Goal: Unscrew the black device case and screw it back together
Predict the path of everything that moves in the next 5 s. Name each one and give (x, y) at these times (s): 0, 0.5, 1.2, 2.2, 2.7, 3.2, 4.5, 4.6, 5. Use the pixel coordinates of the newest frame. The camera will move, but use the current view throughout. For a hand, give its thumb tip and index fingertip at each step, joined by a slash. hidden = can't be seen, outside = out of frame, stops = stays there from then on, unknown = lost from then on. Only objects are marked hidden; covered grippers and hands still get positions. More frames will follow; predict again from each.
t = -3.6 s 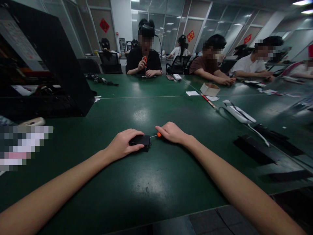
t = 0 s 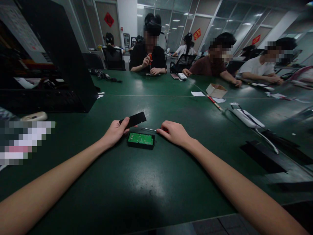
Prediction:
black device case with green circuit board: (141, 140) (141, 140) (141, 140) (226, 119) (228, 130) stops
flat black case lid: (134, 120) (137, 125) (137, 124) (138, 122) (150, 135) (201, 111) (224, 123) stops
left hand: (131, 118)/(133, 131) (135, 125)/(134, 127) (132, 121)/(132, 127) (133, 123)/(135, 125) (140, 137)/(147, 137) (143, 137)/(146, 126) (142, 135)/(147, 132) stops
right hand: (157, 131)/(163, 132) (155, 132)/(155, 131) (153, 135)/(152, 130) (225, 123)/(229, 120) (160, 138)/(162, 138) (200, 118)/(202, 115) (227, 124)/(232, 124) (227, 122)/(232, 123) (226, 125)/(224, 117)

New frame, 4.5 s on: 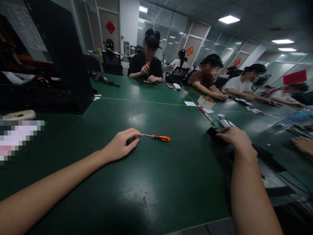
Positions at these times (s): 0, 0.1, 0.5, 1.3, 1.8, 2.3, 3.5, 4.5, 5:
black device case with green circuit board: (231, 157) (231, 157) (231, 157) (231, 157) (231, 157) (231, 157) (252, 173) (144, 167) (146, 167)
flat black case lid: (249, 163) (249, 163) (249, 163) (249, 163) (249, 163) hidden (252, 165) (142, 163) (143, 163)
left hand: (139, 140)/(144, 137) (139, 140)/(144, 138) (139, 141)/(144, 138) (140, 142)/(144, 142) (139, 143)/(144, 142) (140, 143)/(144, 143) (140, 143)/(144, 144) (147, 169)/(152, 152) (147, 168)/(155, 153)
right hand: (216, 133)/(221, 134) (217, 131)/(220, 132) (215, 134)/(214, 127) (213, 134)/(212, 127) (242, 148)/(245, 150) (219, 143)/(218, 135) (246, 168)/(248, 157) unknown

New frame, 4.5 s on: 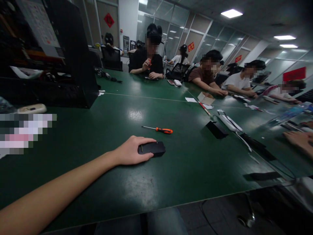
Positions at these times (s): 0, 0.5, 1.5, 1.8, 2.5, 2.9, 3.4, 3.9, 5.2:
orange and black screwdriver: (158, 129) (158, 129) (163, 120) (172, 123) (166, 122) (170, 123) (168, 122) stops

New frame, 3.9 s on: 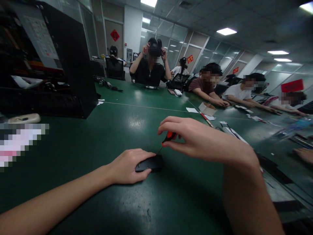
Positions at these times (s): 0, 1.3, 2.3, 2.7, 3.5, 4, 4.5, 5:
orange and black screwdriver: (166, 140) (166, 142) (161, 151) (162, 152) (158, 153) (152, 157) (163, 155) (180, 151)
left hand: (149, 171)/(157, 156) (150, 173)/(158, 157) (150, 172)/(156, 158) (149, 173)/(156, 158) (148, 172)/(156, 161) (145, 170)/(152, 161) (149, 173)/(154, 160) (152, 172)/(154, 159)
right hand: (167, 142)/(159, 138) (167, 142)/(155, 140) (161, 149)/(158, 150) (161, 150)/(158, 152) (160, 149)/(156, 153) (160, 157)/(150, 161) (164, 143)/(176, 152) (182, 137)/(190, 150)

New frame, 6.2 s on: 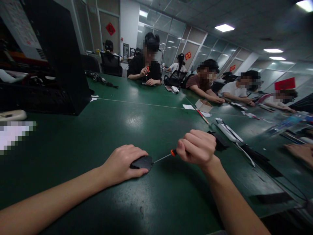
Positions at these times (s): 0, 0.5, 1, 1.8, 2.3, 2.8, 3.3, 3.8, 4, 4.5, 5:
orange and black screwdriver: (173, 153) (173, 155) (175, 168) (164, 160) (166, 154) (158, 158) (151, 154) (152, 153) (156, 152) (154, 147) (151, 145)
black device case with green circuit board: (143, 166) (143, 167) (143, 167) (143, 167) (143, 167) (143, 166) (143, 166) (143, 166) (143, 166) (136, 163) (136, 163)
flat black case lid: (142, 163) (142, 163) (142, 163) (143, 163) (142, 163) (142, 161) (142, 162) (142, 161) (142, 161) (127, 137) (129, 140)
left hand: (147, 171)/(148, 158) (147, 171)/(147, 158) (146, 172)/(147, 159) (148, 173)/(148, 159) (147, 172)/(148, 157) (147, 170)/(148, 156) (147, 170)/(149, 155) (148, 169)/(149, 154) (148, 171)/(148, 154) (127, 128)/(134, 139) (130, 138)/(135, 130)
right hand: (177, 142)/(186, 154) (171, 132)/(182, 148) (176, 170)/(183, 171) (163, 158)/(177, 161) (162, 157)/(172, 155) (154, 164)/(161, 160) (154, 158)/(150, 151) (154, 157)/(150, 151) (157, 155)/(153, 151) (158, 151)/(153, 146) (155, 153)/(150, 147)

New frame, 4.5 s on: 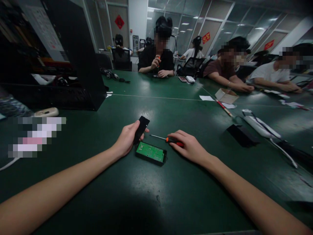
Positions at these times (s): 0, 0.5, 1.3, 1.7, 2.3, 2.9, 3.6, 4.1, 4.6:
black device case with green circuit board: (151, 153) (151, 153) (148, 156) (160, 165) (278, 167) (273, 171) stops
flat black case lid: (141, 129) (142, 132) (145, 142) (151, 150) (158, 147) (155, 143) (274, 162) (276, 164) (274, 166)
left hand: (141, 120)/(148, 131) (144, 130)/(148, 122) (148, 137)/(149, 136) (154, 143)/(152, 143) (154, 144)/(156, 136) (156, 143)/(159, 145) (159, 148)/(163, 149) stops
right hand: (172, 144)/(167, 138) (169, 145)/(164, 139) (154, 168)/(146, 152) (165, 177)/(158, 159) (272, 169)/(277, 160) (160, 142)/(165, 148) (273, 159)/(272, 153) (273, 162)/(272, 156) (272, 163)/(273, 156)

